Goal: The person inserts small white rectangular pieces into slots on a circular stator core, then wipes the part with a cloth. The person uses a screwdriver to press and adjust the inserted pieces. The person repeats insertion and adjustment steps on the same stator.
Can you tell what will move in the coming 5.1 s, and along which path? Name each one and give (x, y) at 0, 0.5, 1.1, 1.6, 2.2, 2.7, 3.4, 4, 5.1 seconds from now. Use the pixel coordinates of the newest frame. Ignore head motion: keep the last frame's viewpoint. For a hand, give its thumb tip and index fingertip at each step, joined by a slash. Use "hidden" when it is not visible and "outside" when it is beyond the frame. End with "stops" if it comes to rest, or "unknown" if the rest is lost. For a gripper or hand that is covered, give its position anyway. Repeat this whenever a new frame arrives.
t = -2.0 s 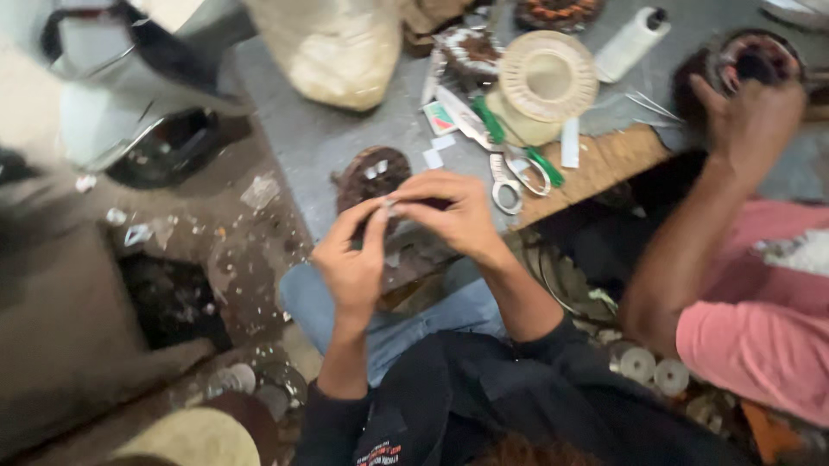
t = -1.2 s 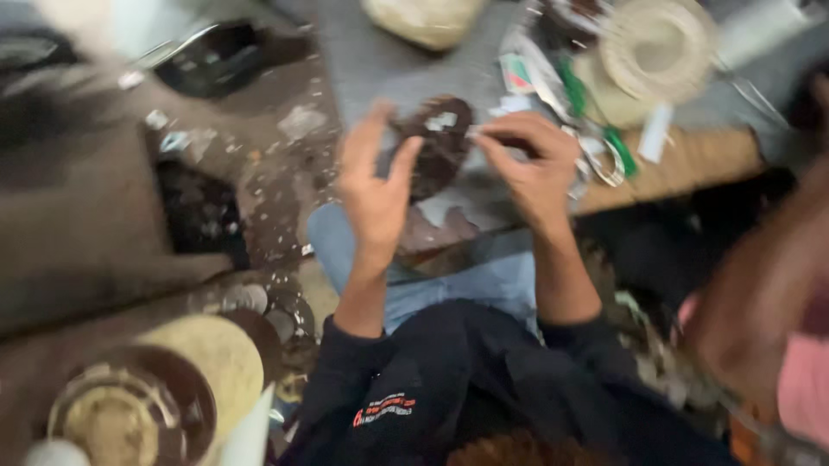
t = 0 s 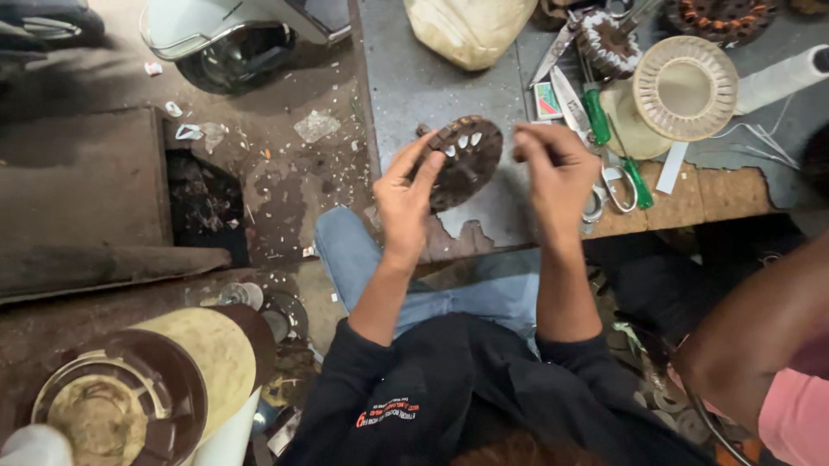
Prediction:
dark brown round stator core with shaft: (461, 160) (449, 164) (453, 152) (453, 152) (453, 152) (462, 159) (460, 161) (454, 162) (552, 161)
small white insulation piece: (451, 151) (443, 148) (452, 137) (452, 137) (452, 137) (458, 139) (466, 142) (463, 143) (557, 139)
small white insulation piece: (518, 142) (514, 148) (513, 229) (478, 179) (455, 198) (456, 150) (453, 147) (451, 148) (538, 139)
small white insulation piece: (538, 124) (538, 124) (538, 124) (538, 124) (538, 124) (538, 124) (546, 148) (553, 169) (503, 182)
left hand: (438, 156)/(432, 134) (442, 153)/(430, 129) (451, 156)/(431, 119) (473, 188)/(472, 174) (446, 197)/(444, 186) (439, 157)/(439, 133) (438, 150)/(434, 126) (451, 152)/(435, 127) (510, 184)/(508, 165)
right hand: (513, 139)/(515, 129) (524, 164)/(525, 146) (528, 241)/(526, 223) (495, 193)/(496, 173) (473, 204)/(468, 189) (464, 153)/(468, 143) (528, 135)/(530, 123) (542, 201)/(548, 174) (529, 198)/(536, 183)

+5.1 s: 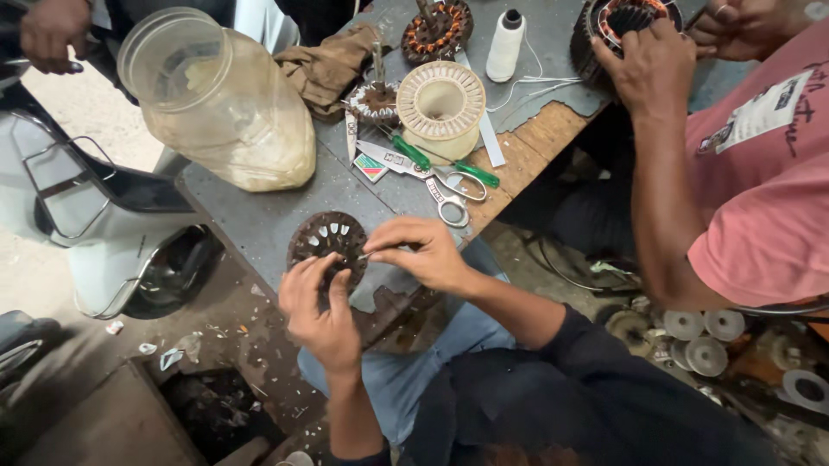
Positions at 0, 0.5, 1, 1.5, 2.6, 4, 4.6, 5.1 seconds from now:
dark brown round stator core with shaft: (328, 251) (328, 251) (328, 251) (328, 251) (302, 255) (341, 249) (342, 255) (346, 258)
small white insulation piece: (364, 256) (335, 271) (307, 291) (339, 259) (297, 264) (283, 281) (262, 272) (268, 260)
left hand: (344, 268)/(330, 259) (336, 276)/(325, 271) (312, 295)/(301, 294) (291, 277)/(259, 267) (281, 277)/(281, 259) (296, 274)/(269, 268) (285, 266)/(253, 262) (289, 255)/(258, 250)
right hand: (378, 260)/(372, 247) (349, 272)/(337, 263) (342, 300)/(313, 294) (347, 264)/(341, 248) (305, 268)/(301, 249) (375, 271)/(378, 256) stops

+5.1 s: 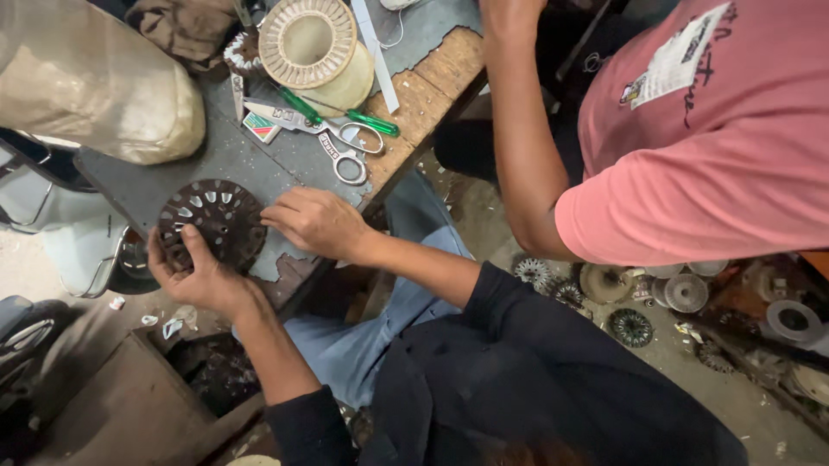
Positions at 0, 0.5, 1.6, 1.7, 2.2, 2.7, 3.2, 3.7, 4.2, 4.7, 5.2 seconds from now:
dark brown round stator core with shaft: (211, 227) (215, 222) (243, 233) (233, 227) (234, 223) (242, 219) (241, 224) stops
small white insulation piece: (196, 201) (200, 196) hidden hidden hidden hidden (230, 203) (229, 207) (229, 210) stops
small white insulation piece: (184, 212) (189, 207) hidden hidden hidden hidden (223, 212) (221, 216) (219, 221) stops
small white insulation piece: (183, 230) (185, 221) hidden hidden hidden hidden (221, 226) (218, 230) (216, 235) stops
large translucent plastic jar: (91, 80) (91, 80) hidden hidden hidden (100, 152) stops
left hand: (188, 226)/(154, 227) (195, 223)/(163, 227) (234, 237)/(209, 238) (227, 234)/(201, 236) (226, 229)/(203, 230) (233, 227)/(209, 226) (234, 230)/(205, 231) (227, 230)/(201, 232) (221, 249)/(177, 257) (265, 259)/(257, 254) (304, 258)/(299, 245)

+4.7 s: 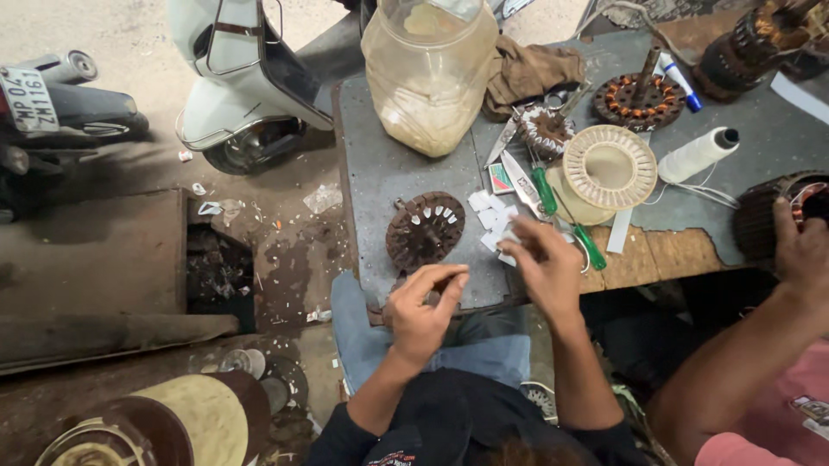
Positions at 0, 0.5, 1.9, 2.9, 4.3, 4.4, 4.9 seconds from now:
dark brown round stator core with shaft: (425, 230) (425, 230) (425, 230) (443, 229) (410, 238) stops
small white insulation piece: hidden (458, 281) (459, 288) (426, 227) (402, 228) stops
small white insulation piece: hidden (518, 254) (518, 254) (518, 254) (507, 279) (505, 284) (503, 294)
left hand: (459, 276)/(456, 267) (447, 284)/(448, 270) (444, 286)/(442, 276) (414, 232)/(414, 218) (407, 225)/(393, 209) (404, 225)/(389, 210) (408, 227)/(387, 206)
right hand: (505, 246)/(509, 223) (480, 294)/(474, 267) (471, 289)/(472, 271) (433, 234)/(437, 220) (523, 313)/(512, 282) (522, 316)/(510, 287) (510, 306)/(514, 291)

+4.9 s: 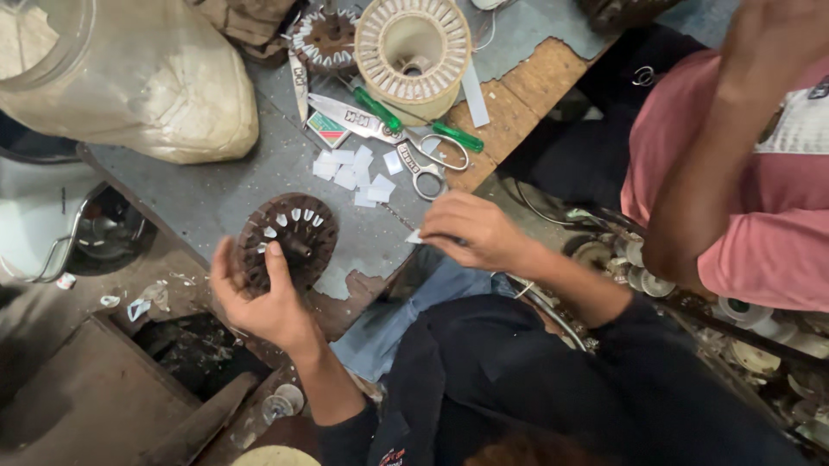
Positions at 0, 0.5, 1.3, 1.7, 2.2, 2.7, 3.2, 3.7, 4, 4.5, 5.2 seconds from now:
dark brown round stator core with shaft: (289, 242) (291, 233) (291, 233) (317, 216) (327, 197) (321, 197) (311, 204) (312, 211) (306, 198) stops
small white insulation piece: (295, 214) (301, 205) (298, 210) (297, 213) (298, 205) (300, 198) (302, 191) hidden hidden hidden (297, 193)
small white insulation piece: (281, 219) (286, 210) (294, 210) (298, 209) (298, 203) (297, 196) (296, 190) hidden hidden hidden (289, 197)
small white insulation piece: (269, 232) (273, 223) (285, 224) (291, 224) (290, 217) (290, 209) (289, 201) hidden hidden hidden (281, 205)
small white insulation piece: (263, 247) (267, 239) hidden hidden hidden (294, 219) (281, 219) hidden hidden hidden (275, 220)
small white insulation piece: (414, 237) (342, 262) (338, 284) (312, 245) (282, 235) hidden hidden hidden hidden hidden (280, 238)
small white insulation piece: hidden hidden hidden hidden hidden hidden hidden hidden (369, 211) (363, 235) (357, 247)
left hand: (271, 245)/(228, 244) (341, 270)/(335, 262) (338, 285)/(328, 279) (271, 264)/(255, 245) (285, 238)/(279, 218) (290, 239)/(275, 217) (283, 231)/(257, 214) (287, 226)/(249, 224) (339, 241)/(321, 236) (360, 239)/(351, 233) (319, 274)/(301, 269)
right hand: (430, 242)/(422, 229) (369, 266)/(351, 256) (362, 287)/(342, 278) (326, 240)/(318, 232) (298, 235)/(288, 226) (316, 214)/(309, 206) (398, 180)/(393, 167) (394, 177)/(389, 163) (380, 210)/(367, 191) (378, 226)/(365, 220) (366, 249)/(354, 238)

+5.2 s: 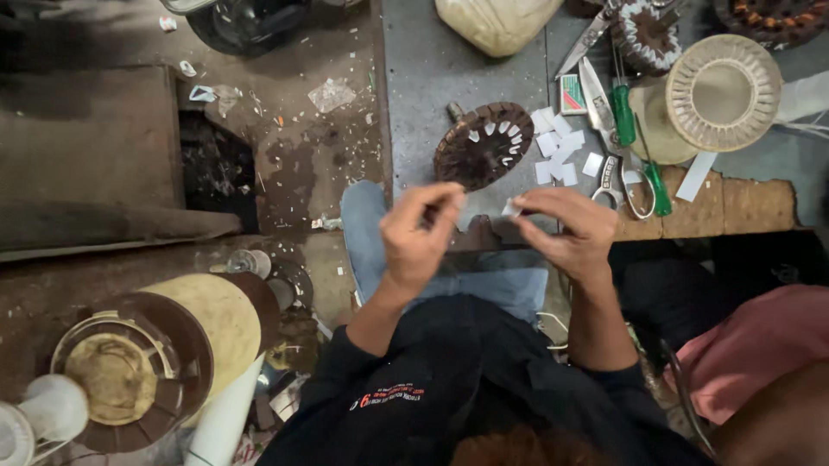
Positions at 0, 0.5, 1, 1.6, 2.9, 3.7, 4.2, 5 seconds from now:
dark brown round stator core with shaft: (483, 145) (483, 154) (486, 148) (480, 151) (479, 158) (508, 139) (508, 139) (502, 144)
small white insulation piece: (512, 207) (492, 165) (473, 142) hidden hidden hidden hidden hidden
small white insulation piece: hidden hidden hidden hidden (556, 173) (528, 198) (522, 208) (535, 162)
left hand: (459, 202)/(452, 186) (456, 159)/(450, 139) (457, 152)/(460, 128) (455, 149)/(450, 124) (476, 163)/(449, 141) (525, 201)/(522, 189) (515, 203)/(510, 196) (472, 146)/(469, 126)
right hand: (514, 214)/(521, 198) (500, 171)/(507, 161) (483, 148)/(492, 134) (555, 148)/(562, 137) (555, 185)/(561, 167) (542, 207)/(540, 192) (538, 222)/(542, 203) (541, 170)/(549, 158)

